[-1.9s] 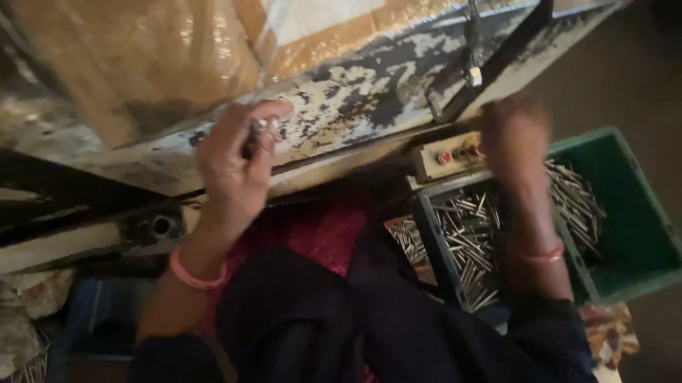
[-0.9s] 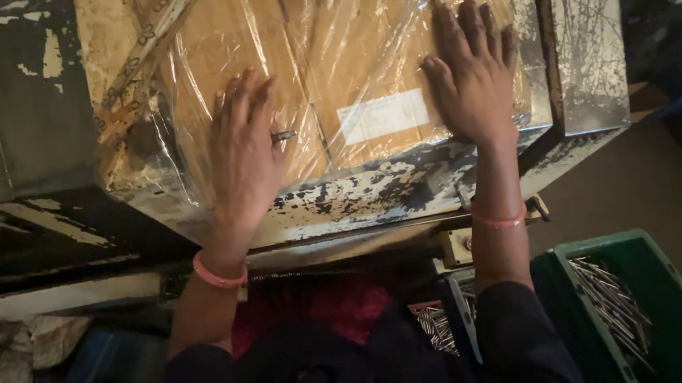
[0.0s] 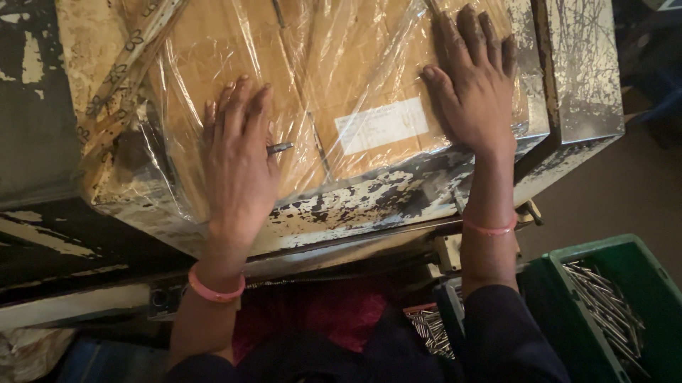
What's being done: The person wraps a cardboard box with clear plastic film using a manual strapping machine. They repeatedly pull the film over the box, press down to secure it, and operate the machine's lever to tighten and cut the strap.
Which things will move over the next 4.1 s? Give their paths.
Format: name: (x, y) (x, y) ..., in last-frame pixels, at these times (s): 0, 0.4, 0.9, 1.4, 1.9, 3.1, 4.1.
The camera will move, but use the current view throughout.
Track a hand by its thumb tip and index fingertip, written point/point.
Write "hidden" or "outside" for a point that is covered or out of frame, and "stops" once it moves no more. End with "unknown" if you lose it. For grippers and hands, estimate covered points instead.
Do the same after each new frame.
left hand: (278, 143)/(260, 86) (274, 142)/(259, 85) (260, 144)/(257, 87) (259, 146)/(257, 87) (258, 142)/(256, 88) (258, 138)/(254, 86) (263, 141)/(254, 84)

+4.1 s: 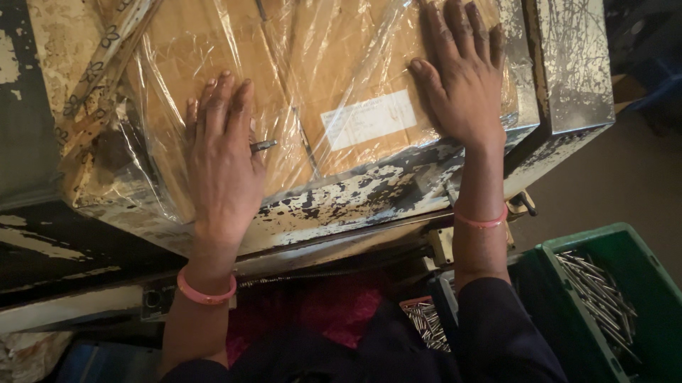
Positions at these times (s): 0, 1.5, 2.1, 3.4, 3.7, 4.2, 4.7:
sliding machine door covered with cardboard and plastic film: (369, 119) (369, 119) (369, 119) (341, 77) (250, 97) outside outside
slim steel pin: (261, 146) (257, 142) (391, 168) (545, 172) (493, 169) (351, 142) hidden
left hand: (251, 138)/(239, 81) (252, 136)/(232, 76) (375, 151)/(380, 110) (465, 153)/(466, 154) (395, 158)/(394, 165) (241, 207)/(251, 219) (264, 245)/(273, 246)
right hand: (416, 59)/(432, 3) (407, 56)/outside (419, 134)/(432, 90) (536, 164)/(524, 157) (487, 158)/(478, 157) (344, 133)/(337, 134) (297, 44)/(295, 36)

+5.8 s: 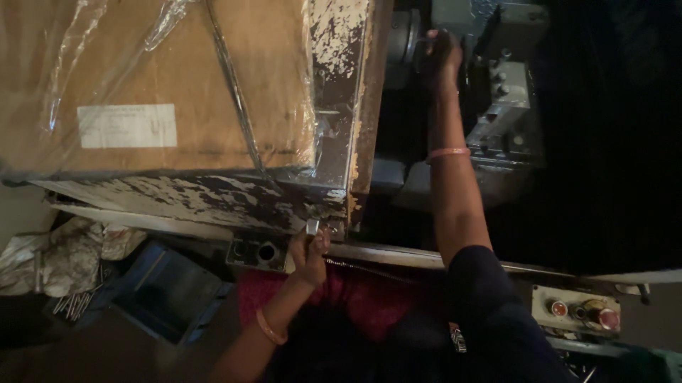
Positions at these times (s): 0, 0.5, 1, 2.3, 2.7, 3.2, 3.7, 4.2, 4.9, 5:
sliding machine door covered with cardboard and plastic film: (127, 126) (127, 126) (127, 126) (127, 126) (105, 79) (262, 99) (502, 157) (547, 152) (550, 134) (550, 134)
slim steel pin: (425, 39) hidden hidden (408, 99) (426, 129) hidden hidden hidden hidden hidden
left hand: (319, 238)/(323, 242) (259, 249)/(259, 242) (247, 256)/(243, 259) (294, 223)/(297, 203) (300, 183)/(273, 165) (336, 213)/(294, 178) (482, 267)/(441, 210) (537, 282)/(534, 229) (444, 251)/(454, 253) (433, 243)/(445, 245)

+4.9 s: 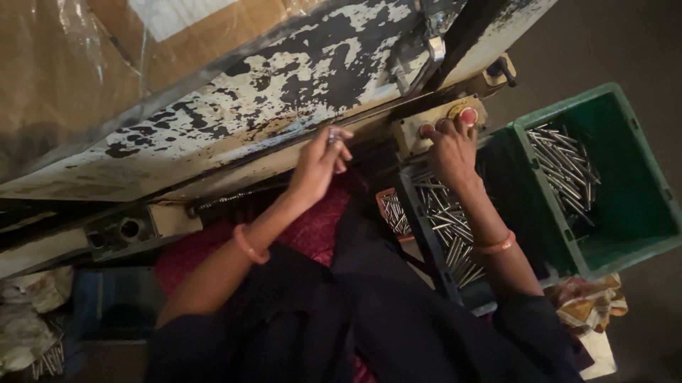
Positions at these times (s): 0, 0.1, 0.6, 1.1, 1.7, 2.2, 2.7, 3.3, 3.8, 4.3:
slim steel pin: (332, 136) (315, 136) (146, 68) outside (111, 6) (121, 6) (121, 1) stops
left hand: (339, 140)/(350, 137) (322, 139)/(334, 135) (144, 68)/(139, 48) outside (118, 10)/outside (125, 13)/outside (126, 10)/outside stops
right hand: (438, 146)/(423, 134) (438, 147)/(424, 135) outside outside unknown

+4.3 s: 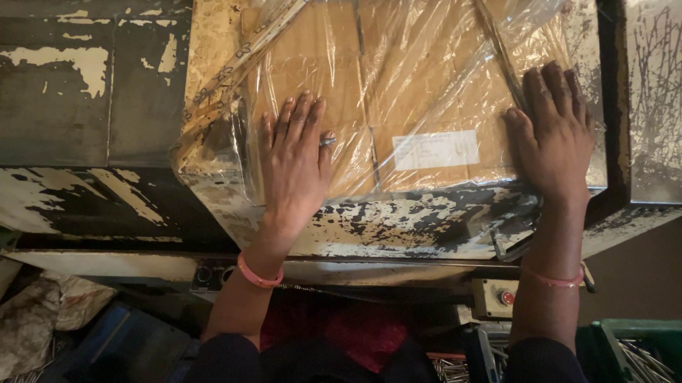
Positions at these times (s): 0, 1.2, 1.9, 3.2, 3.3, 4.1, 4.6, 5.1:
sliding machine door covered with cardboard and plastic film: (435, 150) (435, 150) (435, 150) (435, 150) (435, 150) (435, 150) (400, 130) (415, 117)
slim steel pin: (327, 140) (326, 140) (326, 139) (306, 129) (305, 128) (461, 198) (556, 240) (610, 235)
left hand: (326, 144)/(315, 102) (324, 144)/(313, 101) (325, 142)/(314, 101) (310, 133)/(298, 93) (309, 131)/(297, 92) (449, 208)/(470, 187) (502, 230)/(497, 217) (528, 215)/(519, 213)
right hand: (516, 108)/(534, 71) (512, 107)/(530, 71) (513, 107)/(531, 69) (494, 105)/(512, 65) (492, 105)/(512, 66) (486, 202)/(505, 174) (539, 241)/(533, 234) (607, 233)/(600, 229)

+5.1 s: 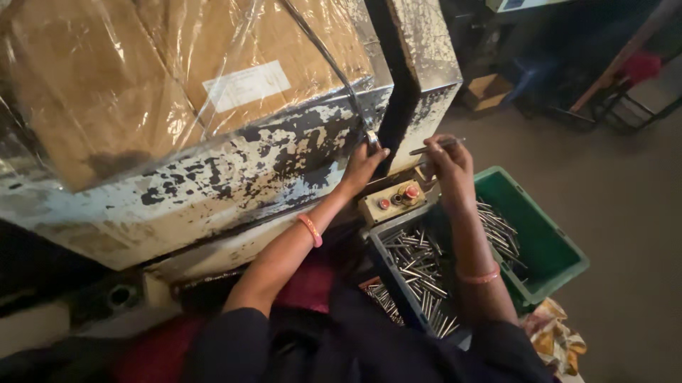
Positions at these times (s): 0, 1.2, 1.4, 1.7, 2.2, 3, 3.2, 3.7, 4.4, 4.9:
sliding machine door covered with cardboard and plastic film: (246, 86) outside outside outside outside outside outside outside outside outside
slim steel pin: hidden (209, 59) (209, 59) (213, 59) (214, 61) hidden hidden hidden hidden (245, 130)
slim steel pin: (437, 146) (236, 77) hidden hidden hidden hidden hidden hidden (206, 60) (206, 60)
left hand: (385, 151)/(379, 153) (204, 208)/(210, 222) (208, 216)/(212, 224) (210, 222)/(214, 226) (209, 225)/(212, 225) (138, 311)/(136, 316) (142, 310)/(139, 314) (131, 304)/(135, 315) (173, 269)/(155, 264) (207, 218)/(169, 206)
right hand: (434, 145)/(430, 144) (223, 63)/(217, 56) (200, 42)/(200, 35) (211, 38)/(210, 34) (218, 32)/(206, 38) (202, 56)/(197, 50) (199, 54)/(199, 58) (197, 55)/(201, 70) (198, 69)/(207, 87) (242, 115)/(220, 114)

